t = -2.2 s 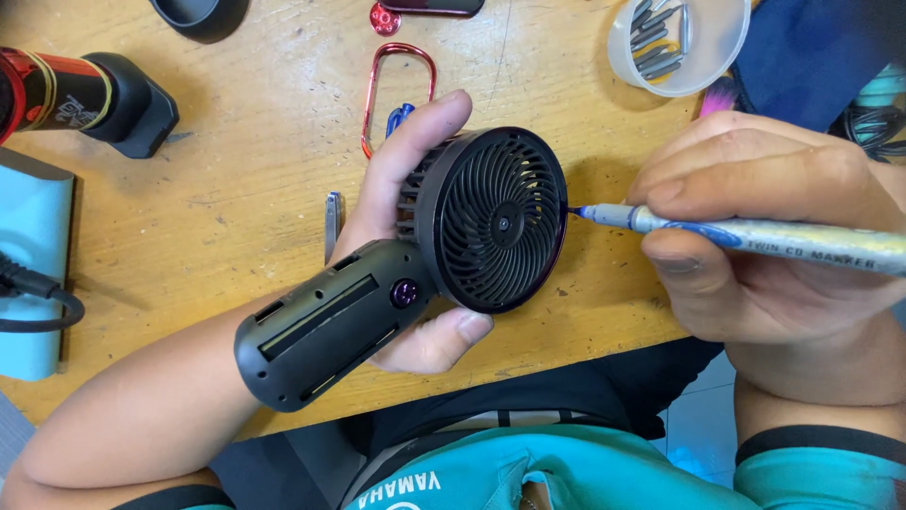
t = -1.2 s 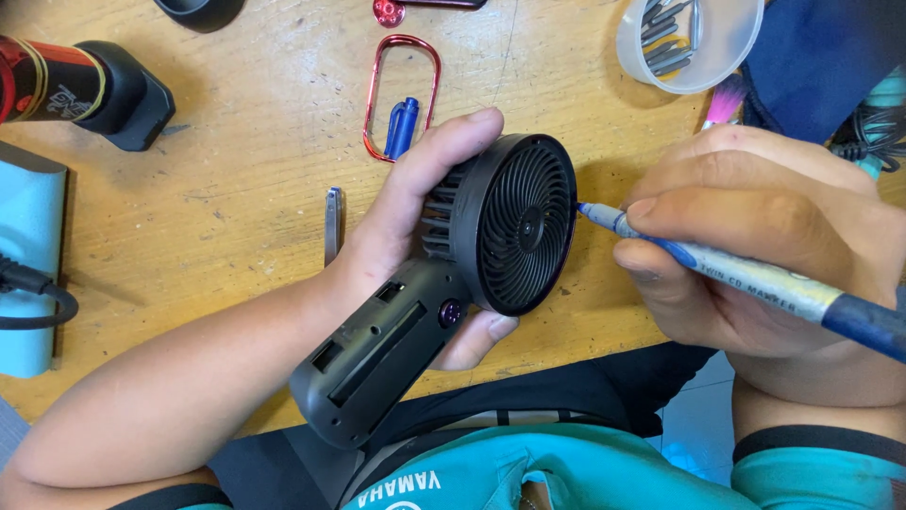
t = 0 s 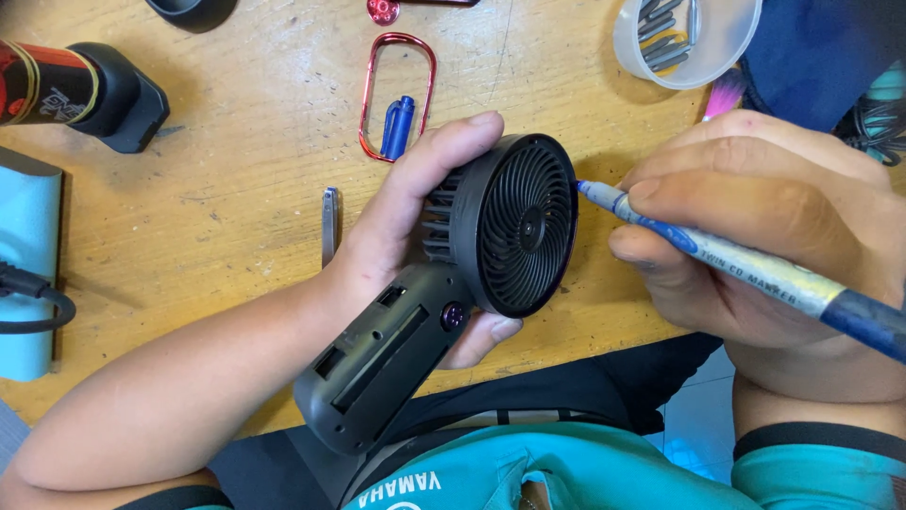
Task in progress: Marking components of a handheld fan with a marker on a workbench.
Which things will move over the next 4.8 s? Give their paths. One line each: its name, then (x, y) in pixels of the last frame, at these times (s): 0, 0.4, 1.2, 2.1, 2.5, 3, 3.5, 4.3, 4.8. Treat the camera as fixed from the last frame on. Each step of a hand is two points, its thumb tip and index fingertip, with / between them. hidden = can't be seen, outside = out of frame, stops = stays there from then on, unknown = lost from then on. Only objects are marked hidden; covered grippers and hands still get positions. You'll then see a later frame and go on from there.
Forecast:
black handheld fan: (454, 283) (450, 281) (435, 279) (456, 287) (447, 282) (424, 269) (443, 281) stops
blue and silver marker: (757, 271) (768, 257) (779, 247) (753, 271) (768, 244) (774, 242) (776, 250) (768, 258) (768, 256)
left hand: (524, 305)/(484, 129) (515, 312)/(481, 125) (492, 324)/(476, 112) (526, 319)/(496, 129) (521, 320)/(482, 123) (479, 326)/(475, 99) (512, 323)/(478, 120) (521, 324)/(484, 123) (516, 328)/(489, 125)
right hand: (585, 225)/(647, 195) (590, 228)/(658, 188) (607, 237)/(657, 191) (589, 218)/(655, 194) (602, 224)/(660, 183) (619, 233)/(668, 189) (619, 226)/(680, 195) (604, 232)/(659, 191) (603, 237)/(657, 198)

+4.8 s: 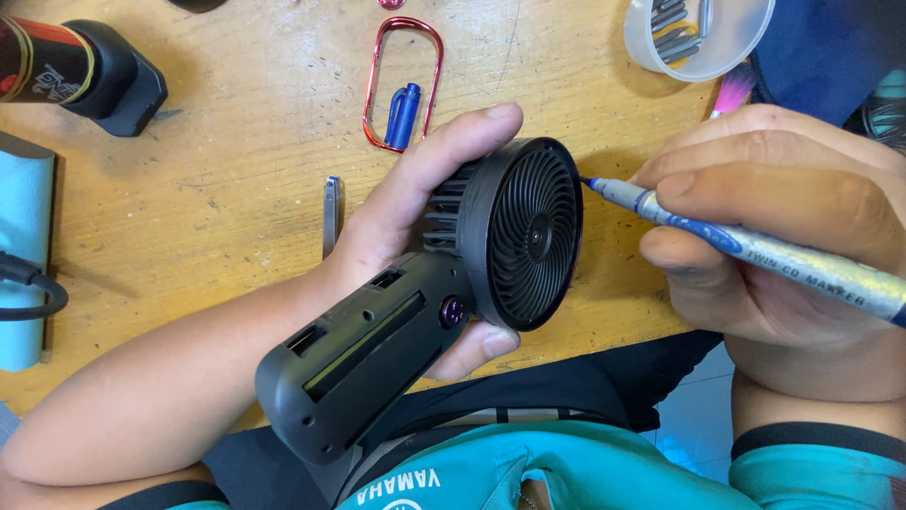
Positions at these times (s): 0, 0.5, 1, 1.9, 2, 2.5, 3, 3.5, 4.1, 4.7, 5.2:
black handheld fan: (450, 283) (446, 277) (436, 244) (440, 242) (441, 245) (446, 247) (446, 249) (448, 249) (447, 242) (442, 235) (438, 234)
blue and silver marker: (781, 258) (787, 259) (785, 239) (761, 235) (767, 236) (763, 230) (775, 225) (771, 230) (775, 222) stops
left hand: (521, 328)/(500, 119) (515, 328)/(500, 121) (508, 306)/(463, 107) (501, 309)/(477, 108) (503, 310)/(478, 105) (505, 315)/(489, 112) (505, 320)/(487, 111) (507, 322)/(490, 109) (501, 317)/(493, 108) (495, 317)/(492, 108) (491, 317)/(489, 111)
right hand: (612, 236)/(668, 197) (616, 238)/(676, 196) (622, 215)/(681, 176) (592, 211)/(654, 176) (600, 212)/(664, 173) (591, 216)/(654, 177) (600, 214)/(663, 172) (595, 218)/(659, 175) (609, 216)/(662, 168) (616, 213)/(668, 166) (610, 212)/(665, 173)

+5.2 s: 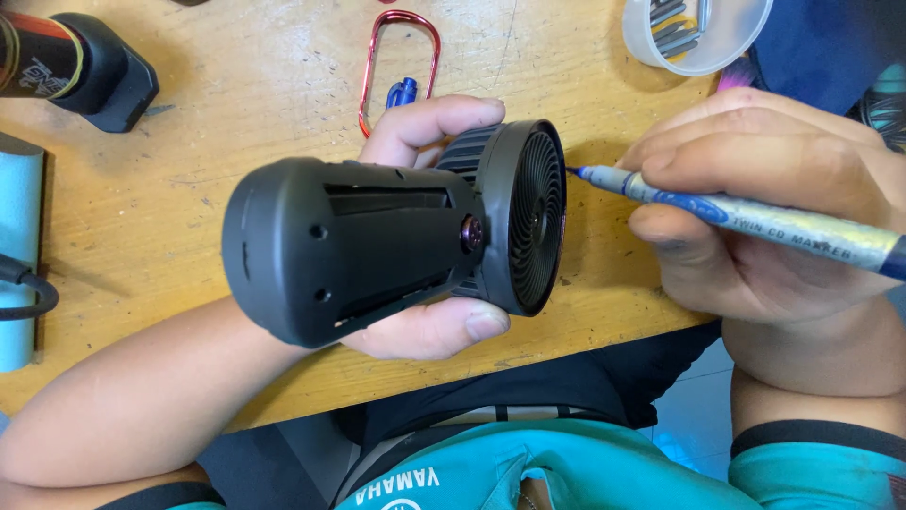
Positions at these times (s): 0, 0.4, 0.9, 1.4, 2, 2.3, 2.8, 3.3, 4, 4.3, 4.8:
black handheld fan: (433, 232) (428, 225) (429, 215) (430, 210) (427, 193) (430, 191) (433, 190) (435, 168) (420, 154) (415, 153) (373, 81)
blue and silver marker: (769, 222) (758, 223) (766, 227) (767, 222) (760, 227) (755, 228) (758, 235) (746, 228) (757, 218) (785, 227) (810, 236)
left hand: (486, 315)/(483, 111) (484, 312)/(485, 108) (508, 301)/(511, 141) (503, 302)/(527, 171) (493, 308)/(511, 195) (497, 303)/(500, 123) (490, 304)/(491, 116) (474, 289)/(490, 111) (456, 281)/(479, 105) (454, 285)/(480, 103) (398, 215)/(463, 121)
right hand: (603, 210)/(656, 171) (600, 211)/(650, 168) (604, 215)/(656, 167) (606, 216)/(653, 167) (596, 213)/(649, 172) (593, 208)/(647, 172) (591, 221)/(648, 177) (586, 217)/(629, 169) (587, 210)/(630, 160) (612, 204)/(648, 169) (634, 230)/(691, 173)

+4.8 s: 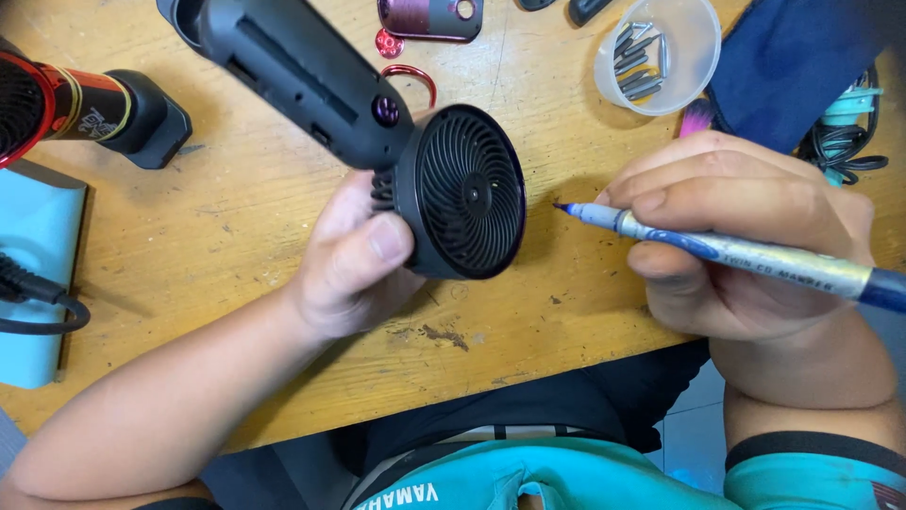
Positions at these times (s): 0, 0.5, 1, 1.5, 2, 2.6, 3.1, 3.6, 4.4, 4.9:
black handheld fan: (389, 135) (438, 125) (458, 144) (458, 145) (459, 148) (462, 149) (467, 154) (468, 158) (474, 171) (478, 171)
blue and silver marker: (750, 256) (743, 235) (709, 244) (713, 238) (710, 243) (721, 232) (717, 232) (723, 237) (724, 256) (720, 259)
left hand: (407, 238)/(463, 164) (433, 253)/(476, 104) (434, 242)/(494, 132) (440, 248)/(490, 127) (442, 252)/(488, 122) (447, 256)/(492, 125) (454, 262)/(498, 128) (452, 263)/(499, 130) (437, 261)/(507, 144) (441, 262)/(510, 153)
right hand: (608, 254)/(651, 206) (611, 215)/(651, 184) (575, 233)/(608, 196) (581, 230)/(614, 200) (577, 245)/(607, 209) (586, 234)/(620, 201) (581, 238)/(619, 200) (596, 218)/(630, 195) (589, 241)/(634, 202) (588, 226)/(632, 200)

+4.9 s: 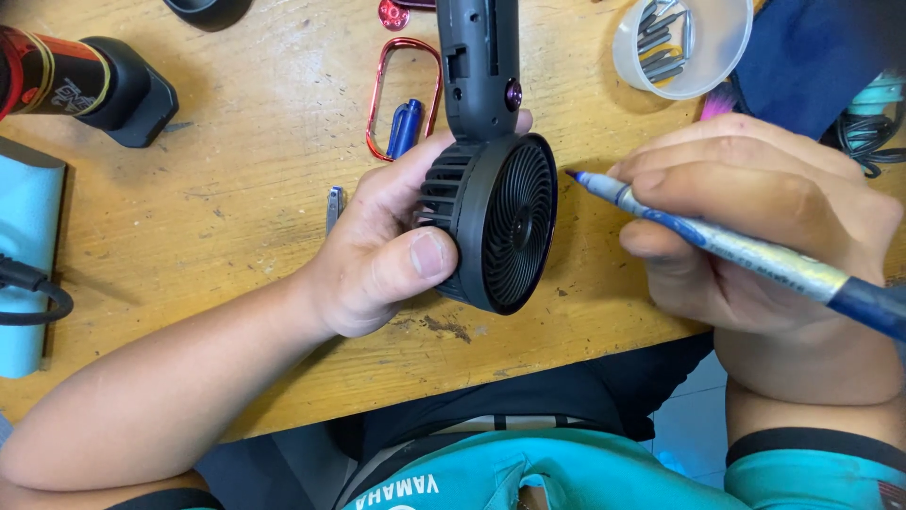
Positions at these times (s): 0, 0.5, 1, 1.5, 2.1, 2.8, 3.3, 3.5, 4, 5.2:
blue and silver marker: (747, 252) (735, 264) (735, 275) (745, 281) (738, 276) (740, 277) (738, 265) (733, 276) (729, 280) (741, 278)
left hand: (444, 253)/(517, 131) (446, 253)/(519, 134) (444, 256)/(518, 136) (447, 257)/(517, 135) (441, 247)/(517, 144) (433, 238)/(518, 152) (435, 229)/(511, 194) (437, 231)/(523, 175) (437, 228)/(509, 200) (427, 217)/(504, 201)
right hand: (603, 212)/(653, 185) (577, 238)/(632, 202) (579, 262)/(626, 229) (586, 254)/(635, 226) (584, 258)/(636, 220) (586, 229)/(638, 208) (587, 226)/(639, 193) (572, 243)/(637, 213) (574, 245)/(633, 223) (586, 230)/(641, 210)

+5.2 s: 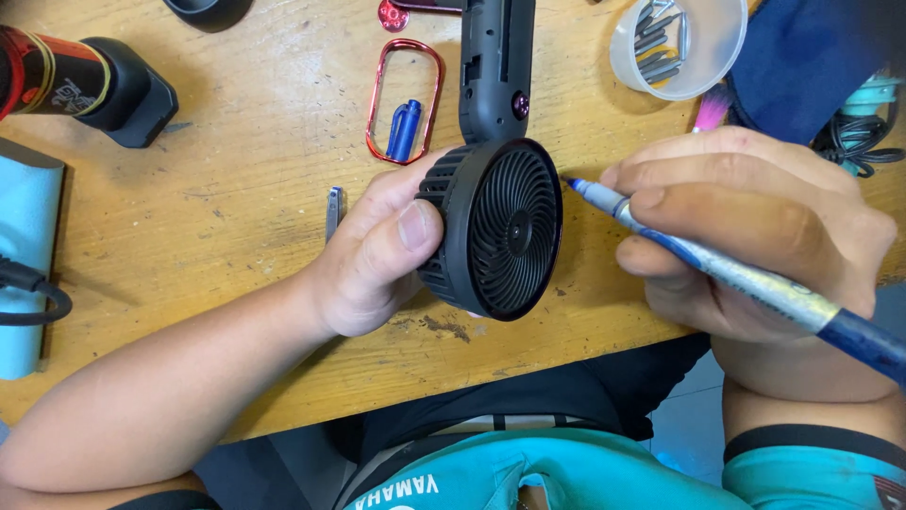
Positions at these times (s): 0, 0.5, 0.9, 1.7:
blue and silver marker: (745, 279) (743, 285) (727, 284) (729, 286)

